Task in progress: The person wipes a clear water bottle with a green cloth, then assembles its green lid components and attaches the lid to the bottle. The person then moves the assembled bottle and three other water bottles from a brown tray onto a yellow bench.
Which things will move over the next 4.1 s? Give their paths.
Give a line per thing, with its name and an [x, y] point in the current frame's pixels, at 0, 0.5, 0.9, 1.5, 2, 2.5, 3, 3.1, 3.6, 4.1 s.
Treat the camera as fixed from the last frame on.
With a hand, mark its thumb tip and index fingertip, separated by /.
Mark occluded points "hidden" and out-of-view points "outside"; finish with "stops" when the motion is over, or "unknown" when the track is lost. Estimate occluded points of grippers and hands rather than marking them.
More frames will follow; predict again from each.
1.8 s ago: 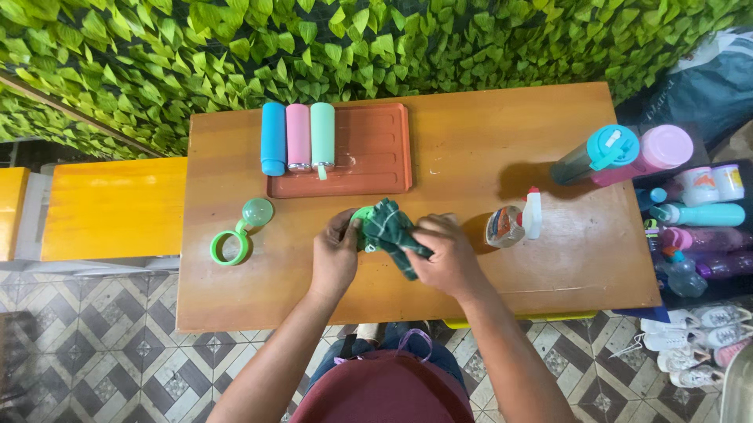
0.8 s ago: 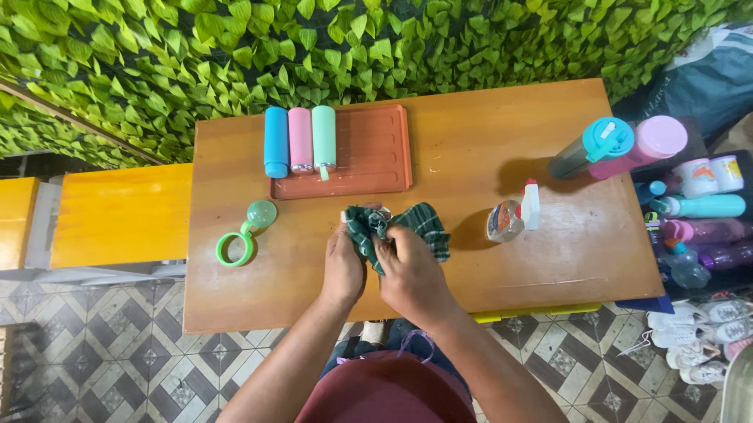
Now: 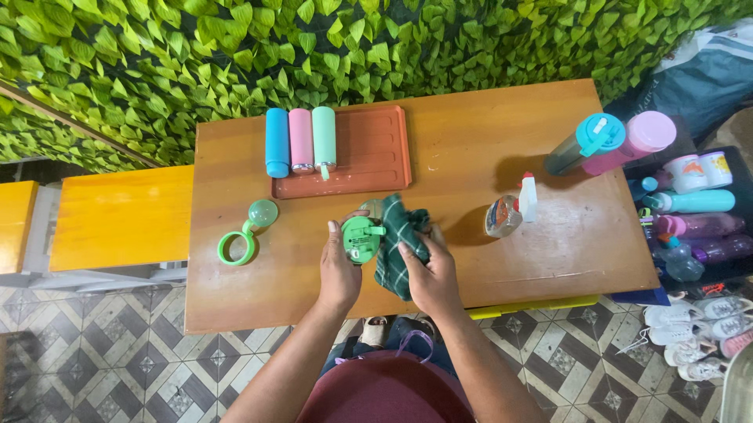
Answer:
dark green checked cloth: [399, 243] [372, 243] [378, 259] [408, 242] [410, 256] [409, 261] [418, 225] [419, 215] [404, 229] [384, 241]
green spout lid: [360, 239] [361, 233] [362, 228] [376, 235] [388, 237] [388, 237] [398, 215] [396, 214] [381, 212] [387, 213]
left hand: [329, 223]/[366, 214] [379, 232]/[375, 209] [333, 218]/[368, 209] [344, 211]/[381, 208] [360, 212]/[389, 211] [363, 211]/[391, 211] [404, 224]/[402, 200] [401, 217]/[403, 200] [358, 193]/[385, 197] [359, 195]/[392, 205]
right hand: [400, 245]/[396, 239] [383, 271]/[372, 249] [389, 280]/[384, 260] [417, 235]/[414, 238] [423, 230]/[408, 222] [433, 226]/[405, 222] [424, 219]/[409, 211] [416, 220]/[414, 208] [403, 241]/[403, 222] [393, 261]/[390, 245]

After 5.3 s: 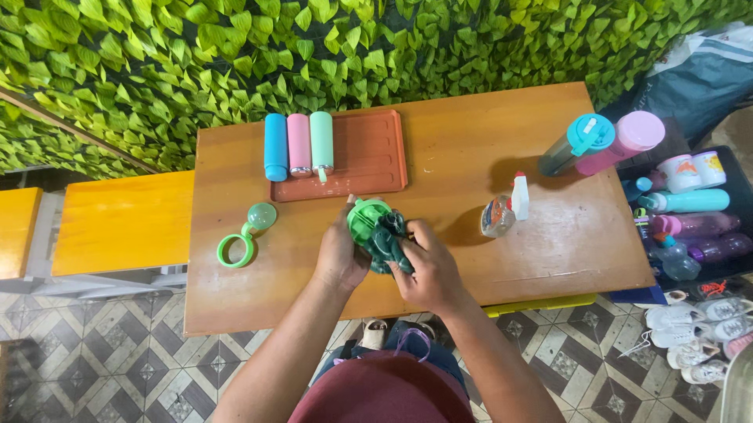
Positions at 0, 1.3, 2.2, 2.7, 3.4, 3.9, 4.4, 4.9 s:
dark green checked cloth: [388, 242] [417, 221] [421, 219] [426, 219] [419, 212] stops
green spout lid: [368, 220] [340, 216] [344, 237] stops
left hand: [351, 199]/[377, 202] [315, 195]/[346, 199] [356, 244]/[347, 224] [362, 255]/[325, 221] [347, 249]/[316, 221] [277, 197]/[260, 170] [198, 229]/[182, 210] [187, 245]/[178, 231]
right hand: [390, 260]/[391, 242] [427, 225]/[440, 205] [431, 227]/[451, 212] [436, 226]/[454, 208] [443, 218]/[464, 201] [409, 169]/[423, 131] [281, 173]/[292, 132] [216, 202]/[223, 168]

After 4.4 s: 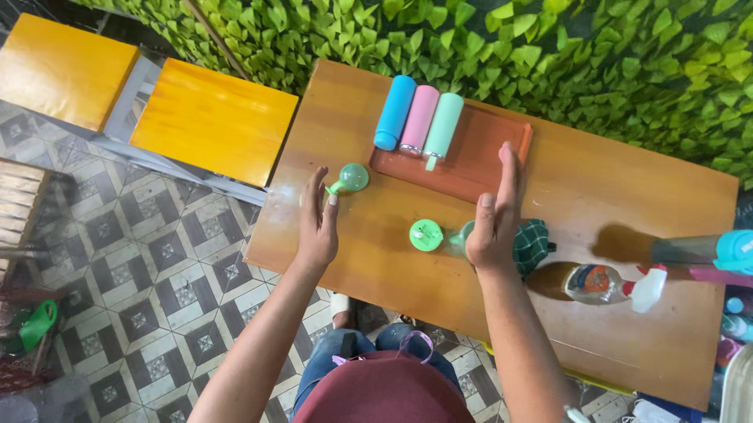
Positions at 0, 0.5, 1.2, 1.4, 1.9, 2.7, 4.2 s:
green lid ring with strap: [331, 190] [331, 190] [323, 200] [326, 200] [330, 175] [340, 184] [438, 224]
left hand: [334, 196]/[322, 168] [302, 199]/[293, 179] [307, 218]/[305, 203] [308, 220]/[307, 206] [320, 184]/[308, 170] [347, 184]/[368, 188] [411, 191]/[438, 189]
right hand: [487, 194]/[506, 149] [372, 180]/[386, 144] [328, 222]/[325, 211] [331, 222]/[326, 210] [335, 203]/[326, 189] [489, 193]/[452, 165] [515, 224]/[501, 193]

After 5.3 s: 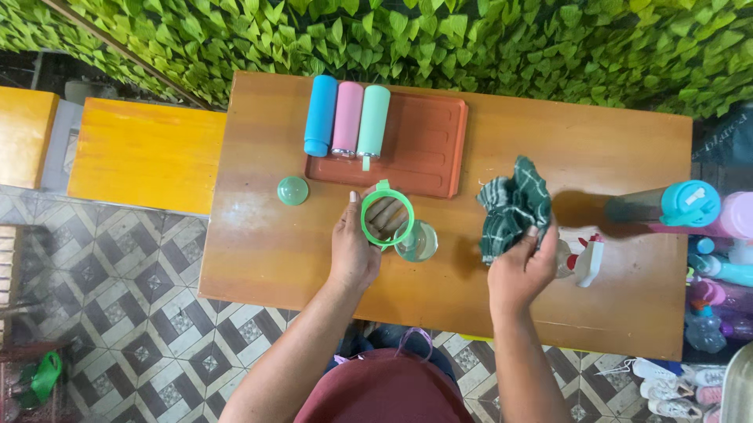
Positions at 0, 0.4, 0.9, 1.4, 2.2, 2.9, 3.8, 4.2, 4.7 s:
dark green checked cloth: [514, 211] [407, 181] [387, 235] [390, 233] [412, 219] [416, 232] [394, 224] [432, 235] [492, 196]
green lid ring with strap: [387, 217] [391, 215] [397, 212] [402, 208] [398, 247] [401, 232] [386, 283] [403, 256] [379, 233]
left hand: [351, 197]/[380, 186] [374, 189]/[411, 182] [385, 183]/[417, 199] [384, 187]/[418, 210] [386, 218]/[403, 197] [406, 235]/[407, 207] [362, 209]/[390, 217] [380, 232]/[392, 222] [342, 225]/[371, 215]
right hand: [527, 229]/[533, 206] [400, 225]/[403, 187] [404, 264]/[393, 246] [399, 266]/[398, 244] [415, 221]/[427, 213] [410, 241]/[411, 235] [384, 258]/[382, 227] [429, 256]/[436, 239] [495, 199]/[500, 194]

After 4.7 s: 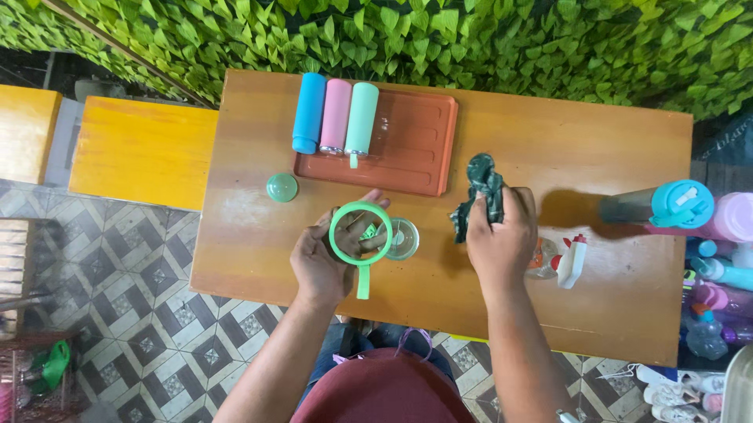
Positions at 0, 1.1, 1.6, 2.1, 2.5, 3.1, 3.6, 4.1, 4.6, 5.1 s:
dark green checked cloth: [480, 196] [462, 235] [462, 235] [462, 235] [462, 235] [462, 235] [462, 235] [453, 233] [359, 249] [324, 275]
green lid ring with strap: [360, 234] [322, 220] [321, 222] [334, 221] stops
translucent green dome cap: [281, 187] [281, 187] [281, 187] [281, 187] [283, 190] [284, 193] [306, 179] [353, 235] hidden hidden
left hand: [324, 225]/[353, 215] [303, 211]/[325, 204] [313, 213]/[324, 216] [338, 227]/[322, 219] [302, 205]/[278, 187] [299, 201]/[273, 177] [305, 188]/[310, 165] [331, 216]/[371, 228] [354, 230]/[384, 228] [346, 229]/[357, 237]
right hand: [482, 199]/[488, 195] [436, 236]/[422, 184] [340, 245]/[340, 225] [332, 244]/[339, 226] [337, 237]/[342, 219] [344, 228]/[348, 207] [403, 223]/[393, 173] [453, 240]/[483, 224] [394, 270]/[410, 250] [339, 288]/[339, 267]

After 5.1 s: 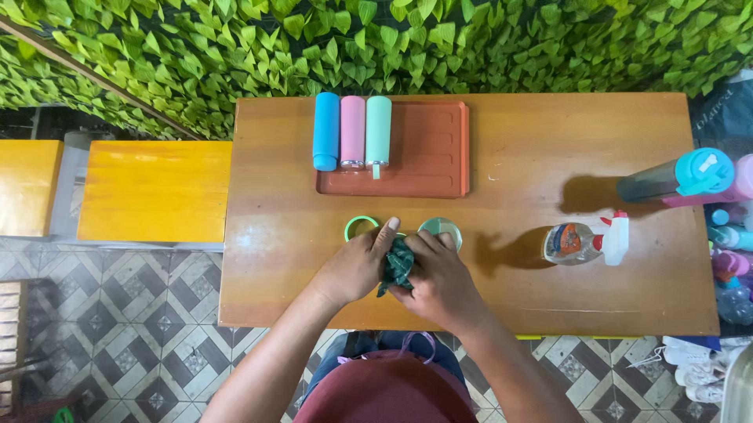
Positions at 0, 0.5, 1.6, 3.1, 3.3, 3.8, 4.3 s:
dark green checked cloth: [397, 266] [384, 279] [410, 264] [472, 230] [465, 233] stops
translucent green dome cap: hidden hidden [390, 266] [374, 255] [375, 250] [400, 239] [462, 214]
left hand: [390, 229]/[395, 237] [379, 232]/[380, 264] [386, 259]/[372, 287] [364, 247]/[362, 274] [365, 242]/[362, 269] [388, 230]/[385, 268] [402, 268]/[398, 223]
right hand: [392, 286]/[393, 264] [385, 283]/[394, 272] [419, 250]/[406, 255] [469, 239]/[497, 227] [492, 218]/[513, 208] [460, 223]/[428, 179] [498, 198]/[456, 195]

